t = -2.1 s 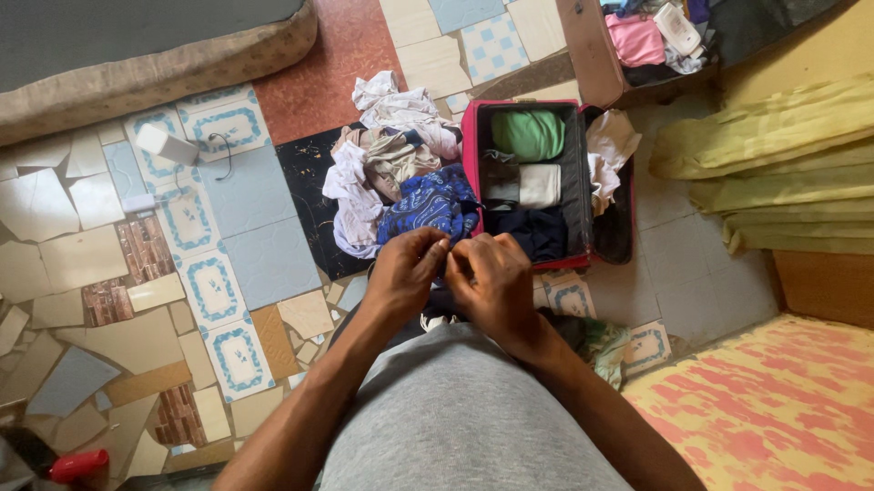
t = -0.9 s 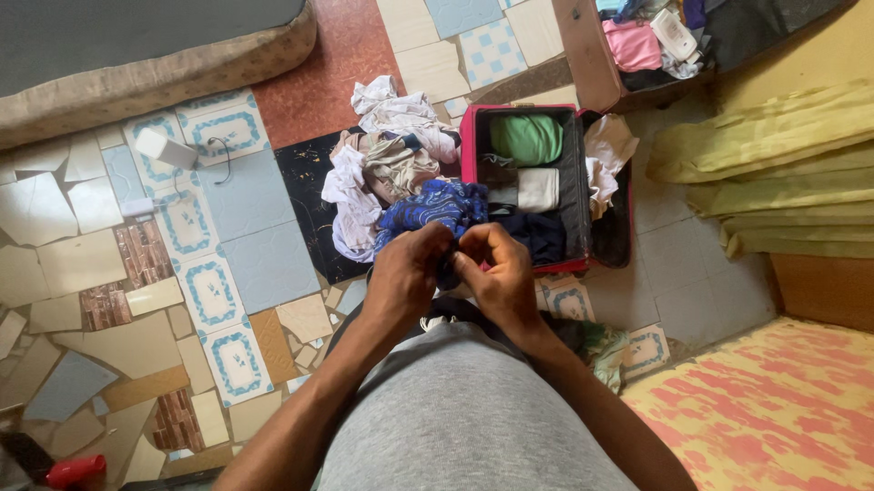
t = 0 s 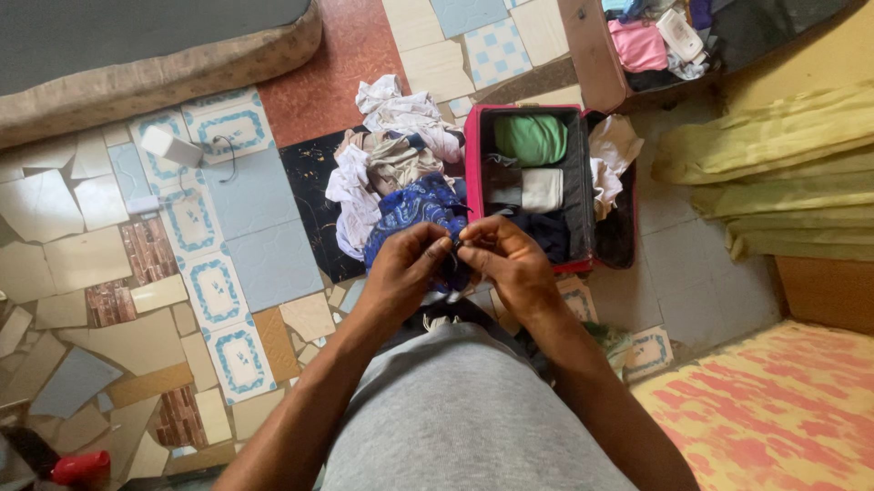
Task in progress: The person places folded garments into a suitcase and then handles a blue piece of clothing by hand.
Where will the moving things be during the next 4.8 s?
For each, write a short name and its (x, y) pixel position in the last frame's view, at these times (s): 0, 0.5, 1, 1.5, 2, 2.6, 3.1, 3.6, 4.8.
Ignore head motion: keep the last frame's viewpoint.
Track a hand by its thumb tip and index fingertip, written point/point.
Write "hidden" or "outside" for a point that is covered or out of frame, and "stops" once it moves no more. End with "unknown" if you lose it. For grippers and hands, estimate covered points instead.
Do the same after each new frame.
blue patterned garment: (421, 218) (429, 206) (425, 213) (415, 206) (420, 204) (416, 214) (407, 203) (404, 199) (425, 218)
left hand: (449, 241)/(455, 250) (450, 241)/(460, 249) (450, 253)/(455, 256) (425, 226)/(429, 227) (421, 215)/(426, 219) (420, 219)/(420, 223) (402, 205)/(404, 206) (402, 203)/(404, 205) (425, 226)/(418, 213)
right hand: (467, 251)/(467, 238) (462, 255)/(469, 240) (468, 260)/(470, 248) (461, 256)/(452, 239) (474, 235)/(463, 228) (477, 266)/(482, 250) (464, 273)/(473, 257) (447, 258)/(448, 253) (454, 255)/(452, 241)

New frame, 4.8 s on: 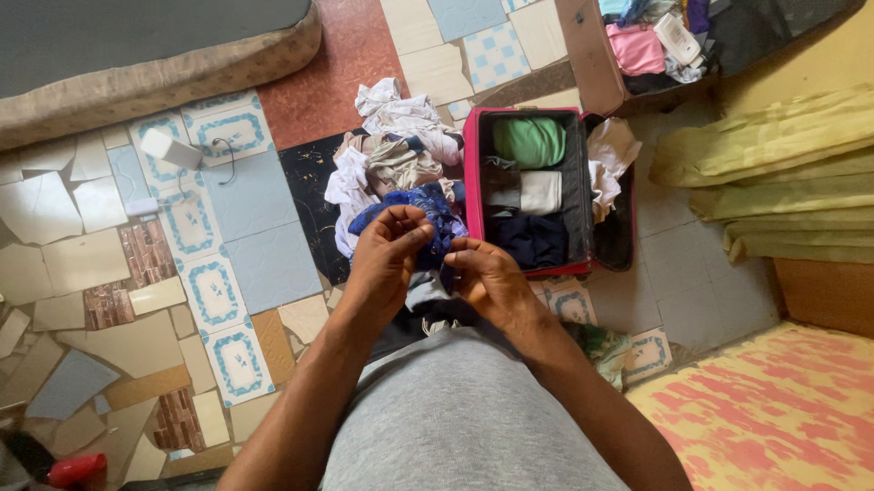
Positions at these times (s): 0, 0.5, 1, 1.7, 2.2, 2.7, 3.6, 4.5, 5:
blue patterned garment: (423, 218) (433, 216) (431, 224) (417, 224) (424, 230) (428, 236) (429, 223) stops
left hand: (424, 226)/(416, 213) (446, 249)/(435, 234) (445, 257)/(445, 251) (430, 251)/(429, 256) (418, 256)/(415, 259) (435, 265)/(438, 269) (438, 252)/(440, 257) (430, 251)/(437, 257) (440, 253)/(448, 259)
right hand: (453, 255)/(451, 241) (464, 240)/(462, 232) (456, 253)/(456, 239) (470, 292)/(471, 285) (456, 288)/(455, 280) (456, 261)/(451, 257) (457, 256)/(449, 256) (454, 260)/(445, 251) (452, 262)/(457, 256)

